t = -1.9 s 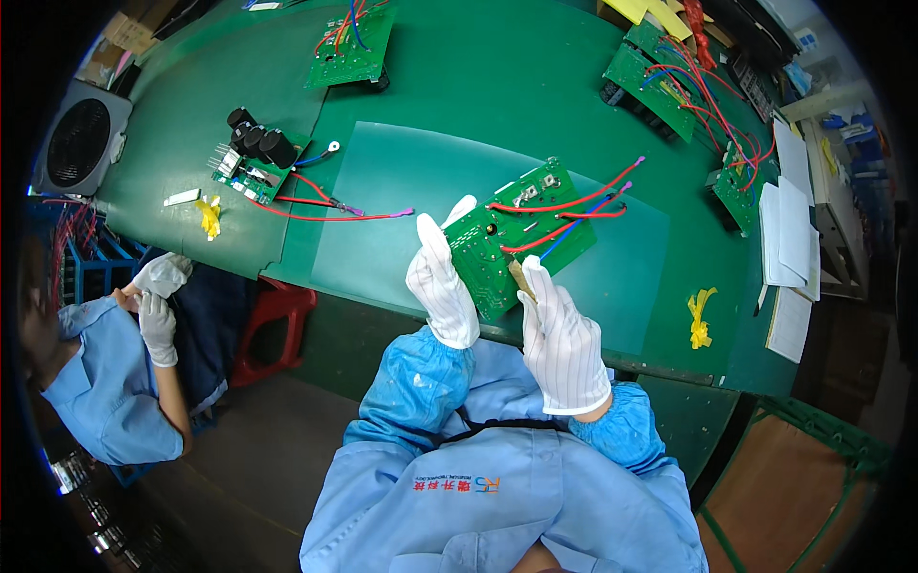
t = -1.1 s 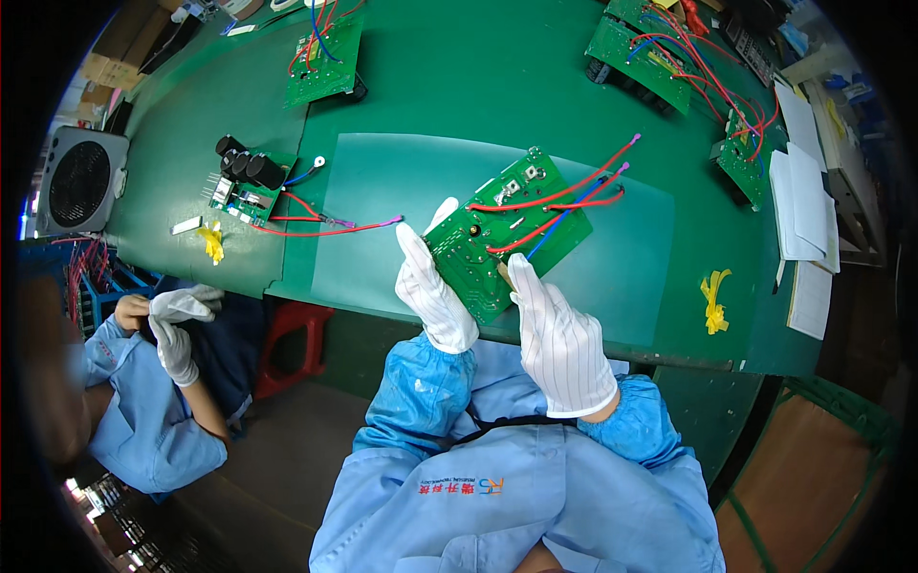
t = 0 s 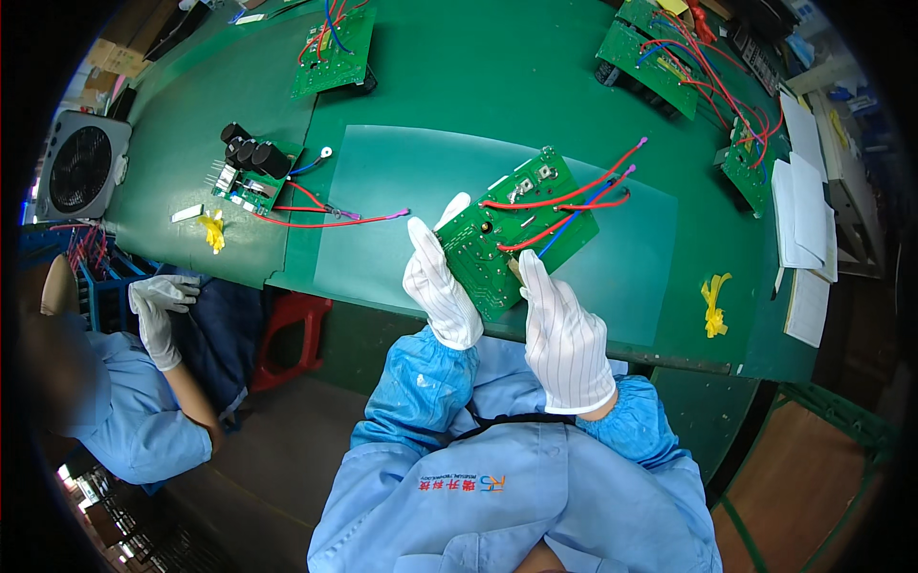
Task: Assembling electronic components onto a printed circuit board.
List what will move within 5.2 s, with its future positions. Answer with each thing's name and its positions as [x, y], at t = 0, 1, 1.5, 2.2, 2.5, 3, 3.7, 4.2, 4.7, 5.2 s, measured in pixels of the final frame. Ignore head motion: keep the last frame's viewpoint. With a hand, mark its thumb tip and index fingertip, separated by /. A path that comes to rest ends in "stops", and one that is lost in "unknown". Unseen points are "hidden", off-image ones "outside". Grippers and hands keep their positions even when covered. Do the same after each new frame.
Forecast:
green circuit board with red and blue wires: [516, 232] [517, 232] [518, 235] [519, 232] [529, 251] [518, 256] stops
small tape-wrapped scraper blade: [516, 271] [511, 291] [501, 297] [593, 233] [619, 245] [596, 304] [567, 308] [636, 274] [630, 231] [630, 208]
left hand: [410, 228]/[458, 202] [413, 229]/[461, 201] [411, 228]/[458, 202] [419, 214]/[471, 197] [434, 203]/[488, 202] [436, 179]/[489, 199] [426, 186]/[480, 200] [433, 183]/[485, 198] stops
right hand: [535, 304]/[533, 251] [534, 309]/[524, 265] [519, 310]/[506, 268] [592, 229]/[593, 192] [609, 248]/[610, 216] [584, 304]/[589, 282] [565, 315]/[574, 287] [618, 268]/[601, 267] [616, 235]/[607, 226] [626, 229]/[629, 214]

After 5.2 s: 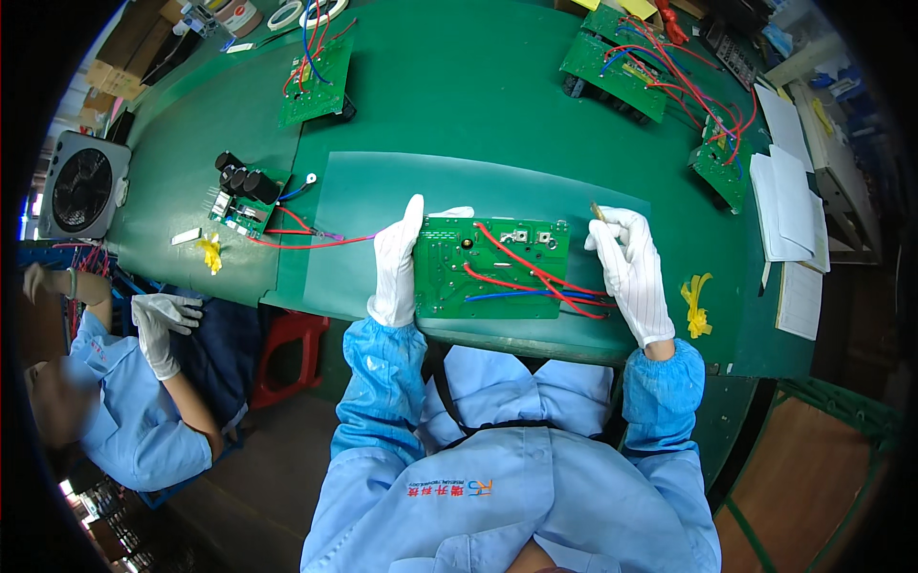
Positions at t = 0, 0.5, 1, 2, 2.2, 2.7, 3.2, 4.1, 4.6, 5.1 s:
green circuit board with red and blue wires: [491, 268] [491, 267] [490, 273] [513, 255] stops
small tape-wrapped scraper blade: [598, 215] [579, 256] [589, 271] [581, 177] stops
left hand: [407, 198]/[460, 210] [411, 198]/[462, 213] [409, 204]/[459, 218] [455, 179]/[465, 235] [454, 180]/[467, 233] [455, 178]/[475, 223] [451, 181]/[485, 208] stops
right hand: [594, 235]/[598, 221] [588, 269]/[587, 262] [581, 277]/[590, 263] [569, 196]/[546, 195] [564, 194]/[542, 192] [573, 194]/[551, 193] [576, 185]/[557, 193] stops

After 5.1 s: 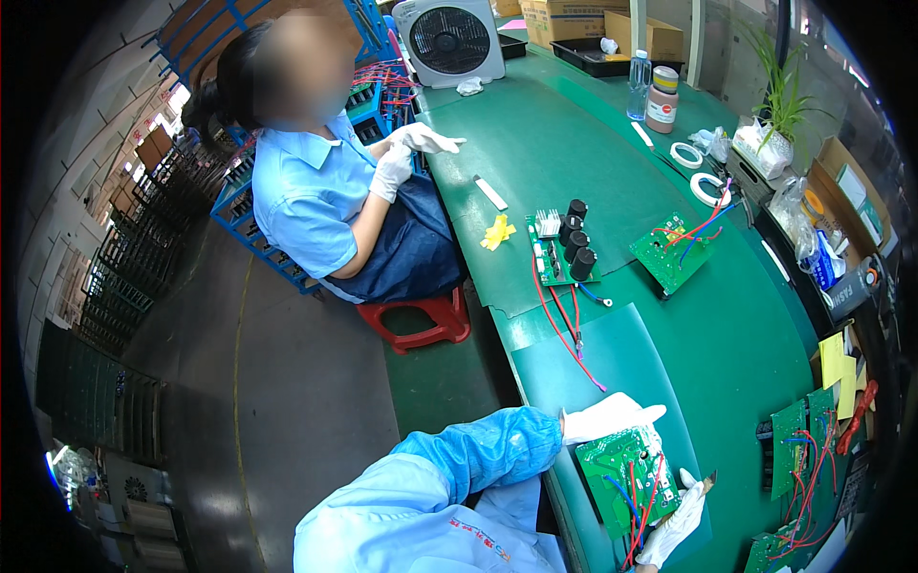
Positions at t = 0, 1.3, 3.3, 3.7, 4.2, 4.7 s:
left hand: [663, 412]/[652, 441] [663, 412]/[652, 440] [660, 411]/[645, 437] [660, 397]/[666, 381] [600, 296]/[620, 246] [577, 245]/[601, 200]

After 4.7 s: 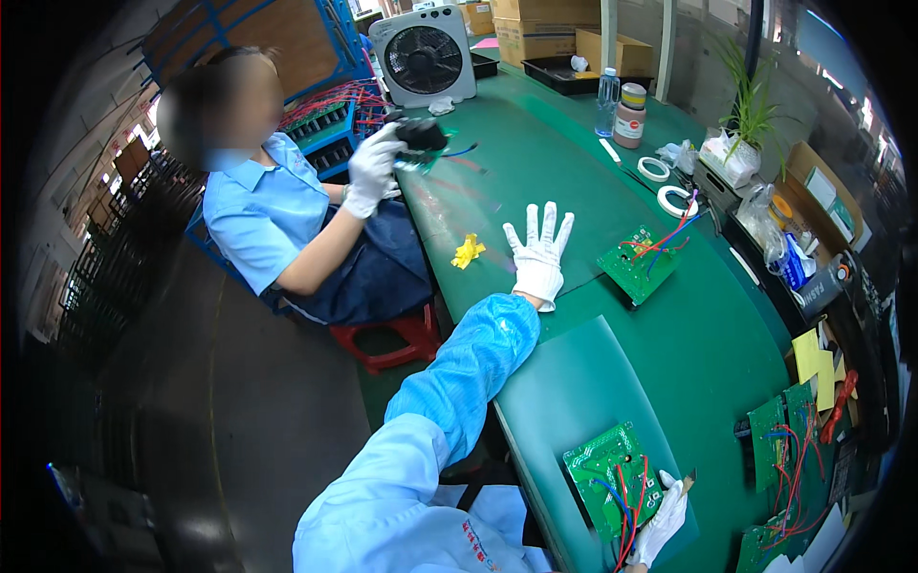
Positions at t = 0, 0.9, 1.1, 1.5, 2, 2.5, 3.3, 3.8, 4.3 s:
green circuit board with red and blue wires: [614, 480] [614, 480] [614, 480] [614, 480] [614, 480] [614, 480] [614, 480] [624, 480] [631, 490]
small tape-wrapped scraper blade: [687, 483] [688, 483] [688, 482] [687, 481] [686, 482] [685, 482] [691, 480] [672, 523] hidden
left hand: [547, 260]/[569, 215] [547, 261]/[568, 218] [547, 261]/[567, 218] [552, 264]/[562, 233] [549, 262]/[562, 239] [547, 263]/[561, 240] [590, 336]/[598, 313] [601, 448]/[632, 419] [629, 436]/[650, 431]
right hand: [679, 484]/[664, 478] [678, 485]/[664, 479] [678, 486]/[664, 479] [678, 485]/[663, 480] [676, 486]/[662, 479] [677, 485]/[663, 477] [677, 486]/[667, 479] [645, 536]/[664, 520] [620, 537]/[647, 519]

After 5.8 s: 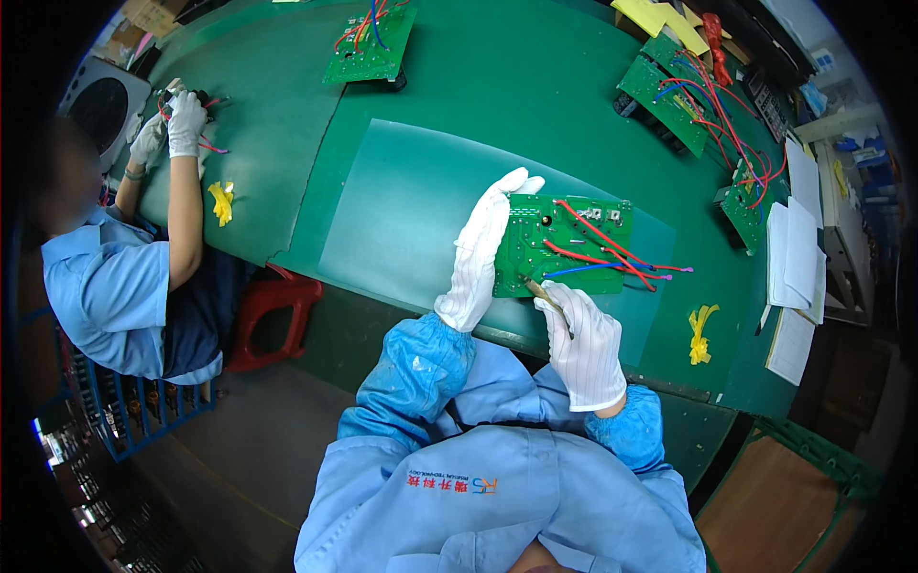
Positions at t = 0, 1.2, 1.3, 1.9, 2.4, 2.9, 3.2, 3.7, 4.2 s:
green circuit board with red and blue wires: [562, 246] [561, 247] [561, 248] [560, 250] [558, 249] [503, 257] [492, 260] [507, 252] [508, 252]
small tape-wrapped scraper blade: [546, 301] [550, 320] [545, 325] [562, 319] [655, 258] [581, 312] [590, 308] [543, 292] [490, 276]
left hand: [495, 195]/[519, 174] [494, 196]/[518, 176] [493, 194]/[518, 176] [493, 200]/[516, 175] [482, 192]/[514, 173] [430, 195]/[465, 175] [428, 207]/[448, 180] [446, 207]/[463, 184] [446, 206]/[462, 183]
right hand: [546, 309]/[550, 285] [546, 326]/[552, 302] [544, 328]/[551, 304] [553, 324]/[560, 302] [649, 272]/[653, 255] [555, 315]/[574, 293] [573, 307]/[586, 288] [573, 287]/[575, 268] [523, 292]/[514, 253]

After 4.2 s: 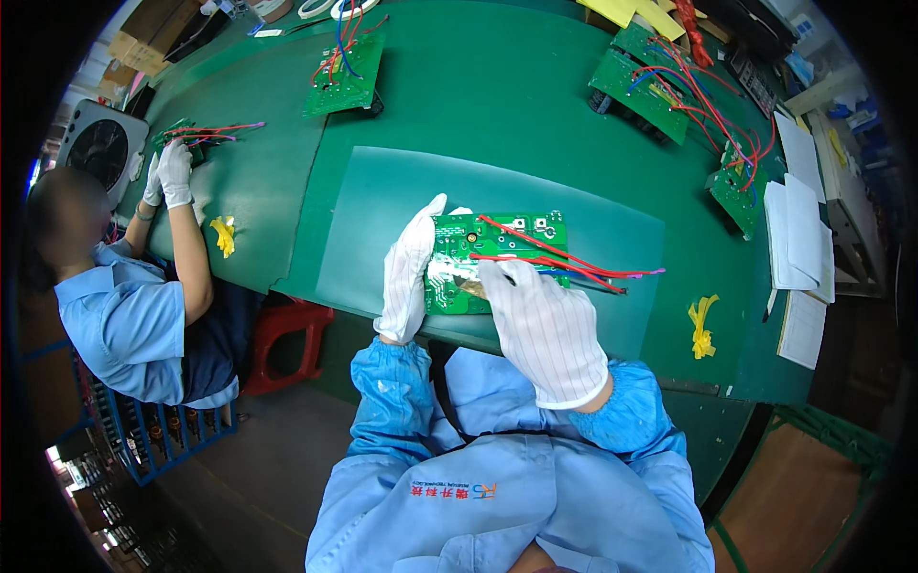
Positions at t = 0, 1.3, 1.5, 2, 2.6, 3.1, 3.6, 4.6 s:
small tape-wrapped scraper blade: [473, 288] [568, 190] [604, 200] [541, 297] [581, 275] [647, 314] [673, 291] hidden
right hand: [508, 301]/[495, 263] [547, 198]/[586, 206] [581, 206]/[605, 223] [563, 304]/[535, 258] [595, 282]/[582, 239] [620, 319]/[609, 332] [652, 293]/[625, 304] [647, 317]/[668, 287]

